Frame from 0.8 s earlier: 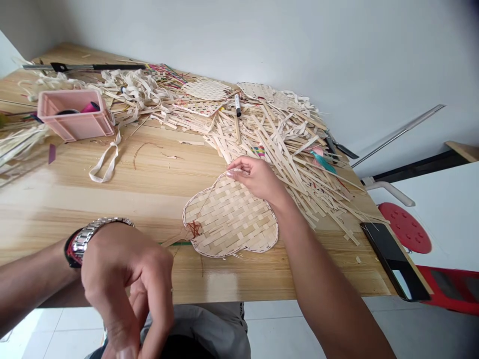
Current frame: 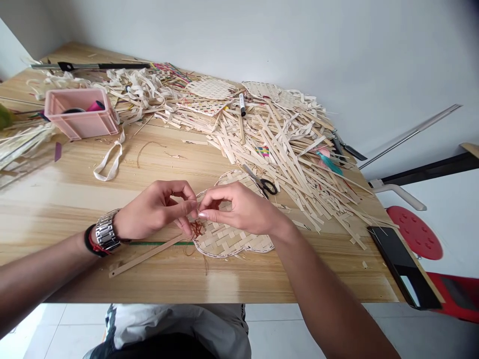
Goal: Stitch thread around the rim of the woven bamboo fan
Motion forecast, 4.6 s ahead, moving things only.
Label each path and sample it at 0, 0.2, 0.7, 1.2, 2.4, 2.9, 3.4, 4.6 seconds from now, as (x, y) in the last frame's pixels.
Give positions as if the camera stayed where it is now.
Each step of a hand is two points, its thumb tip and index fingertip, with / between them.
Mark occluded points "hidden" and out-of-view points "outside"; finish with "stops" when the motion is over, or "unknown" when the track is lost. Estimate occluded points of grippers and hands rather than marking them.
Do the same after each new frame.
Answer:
woven bamboo fan: (232, 231) (232, 231) (226, 231) (226, 232) (225, 231) (181, 119) (194, 84) (131, 46)
needle with brown thread: (198, 212) (221, 182) (341, 156) (461, 164) hidden hidden hidden (311, 272)
left hand: (203, 204)/(195, 210) (203, 208)/(199, 204) (205, 252)/(206, 234) (198, 251)/(210, 230) (198, 240)/(213, 191) (132, 176)/(168, 126) unknown
right hand: (201, 215)/(202, 218) (234, 181)/(232, 186) (331, 156)/(336, 166) (421, 179)/(435, 185) unknown

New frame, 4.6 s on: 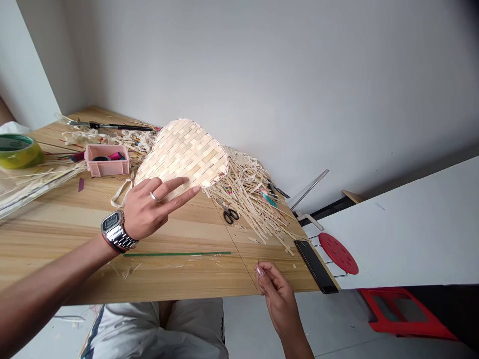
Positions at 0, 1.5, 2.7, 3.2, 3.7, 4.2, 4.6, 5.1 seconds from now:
woven bamboo fan: (184, 158) (188, 166) (204, 243) (200, 243) (197, 248) (197, 250) stops
needle with brown thread: (259, 264) (257, 263) (206, 211) (204, 215) (200, 219) (199, 221) (197, 220) (195, 221)
left hand: (161, 195)/(201, 189) (164, 197)/(198, 189) (197, 226)/(204, 221) (198, 225)/(203, 227) (199, 223)/(196, 234) (199, 224)/(196, 236) (196, 222)/(195, 234) (195, 221)/(194, 232)
right hand: (259, 269)/(255, 271) (257, 267)/(255, 269) (211, 211)/(206, 214) (212, 214)/(208, 219) (206, 220)/(202, 224) (208, 220)/(203, 226) (206, 221)/(201, 226) (202, 223)/(198, 229)

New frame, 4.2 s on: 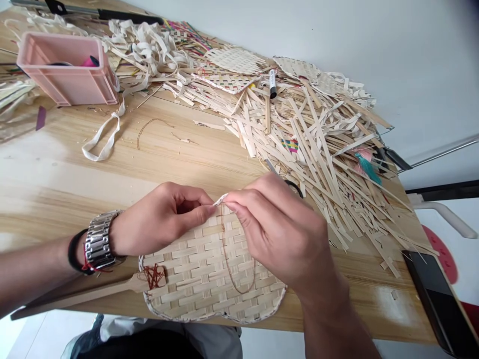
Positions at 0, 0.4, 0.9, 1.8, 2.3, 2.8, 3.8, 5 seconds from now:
woven bamboo fan: (211, 265) (208, 262) (204, 260) (210, 249) (215, 256) (218, 252) (227, 291) (240, 349)
needle with brown thread: (223, 203) (218, 202) (215, 201) (224, 192) (224, 196) (246, 186) (235, 230) (395, 162)
left hand: (222, 211)/(213, 230) (216, 205)/(211, 225) (214, 203)/(210, 219) (212, 205)/(202, 212) (215, 211)/(208, 218) (212, 207)/(213, 194) (220, 253)/(211, 258) (216, 260)/(226, 266)
right hand: (242, 204)/(230, 216) (238, 207)/(226, 216) (228, 209)/(219, 218) (236, 192)/(231, 194) (237, 195)/(233, 203) (259, 191)/(253, 193) (229, 226)/(232, 234) (348, 158)/(341, 163)

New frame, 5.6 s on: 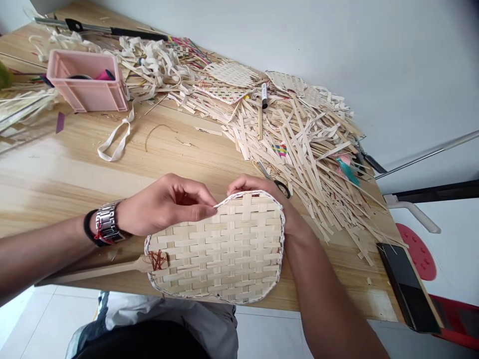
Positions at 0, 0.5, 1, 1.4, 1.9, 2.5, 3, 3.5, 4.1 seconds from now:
right hand: (232, 204)/(230, 199) (231, 208)/(224, 197) (228, 209)/(222, 201) (227, 210)/(222, 202) (223, 211)/(220, 206) (225, 206)/(221, 202) (222, 212)/(219, 206) (222, 207)/(220, 203) (249, 186)/(235, 187)

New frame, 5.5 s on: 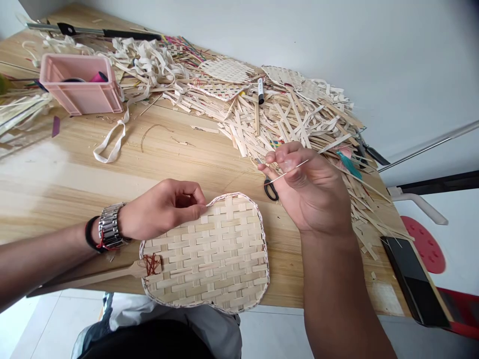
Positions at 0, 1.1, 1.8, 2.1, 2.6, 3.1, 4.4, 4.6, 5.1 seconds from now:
woven bamboo fan: (207, 255) (205, 237) (210, 236) (211, 239) (210, 240) (210, 240) (210, 240) (212, 240) (220, 243)
needle with brown thread: (290, 170) (456, 145) (226, 191) (220, 192) (216, 195) (215, 195) (209, 198) (208, 183) hidden
left hand: (212, 210)/(201, 217) (207, 196)/(198, 201) (208, 196)/(204, 198) (209, 200)/(208, 200) (209, 199)/(208, 203) (210, 199)/(210, 203) (212, 201)/(211, 203) (212, 203)/(216, 204) (214, 214)/(221, 208)
right hand: (285, 167)/(285, 173) (417, 135)/(412, 152) (235, 187)/(238, 189) (225, 193)/(223, 195) (226, 197)/(226, 206) (227, 197)/(225, 209) (215, 202)/(215, 182) (214, 198)/(217, 179) (214, 202)/(223, 170)

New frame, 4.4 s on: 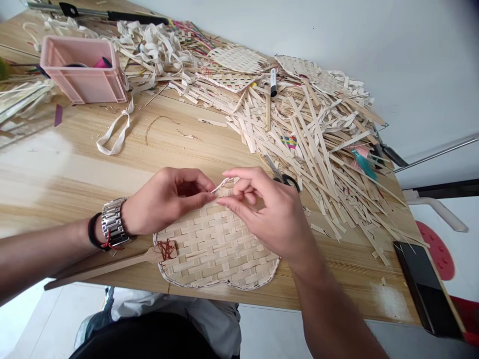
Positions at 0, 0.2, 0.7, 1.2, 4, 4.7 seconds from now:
woven bamboo fan: (216, 239) (218, 240) (226, 243) (225, 243) (235, 230) (230, 256)
needle with brown thread: (216, 194) (215, 179) hidden hidden hidden (218, 202)
left hand: (219, 198)/(217, 200) (219, 201)/(223, 201) (221, 212)/(228, 206) (219, 211)/(229, 192) (80, 16)/(76, 23) (210, 197)/(213, 203)
right hand: (222, 199)/(223, 178) (221, 195)/(225, 175) (221, 199)/(231, 165) (226, 197)/(244, 185) (257, 171)/(255, 178) (242, 206)/(235, 206)

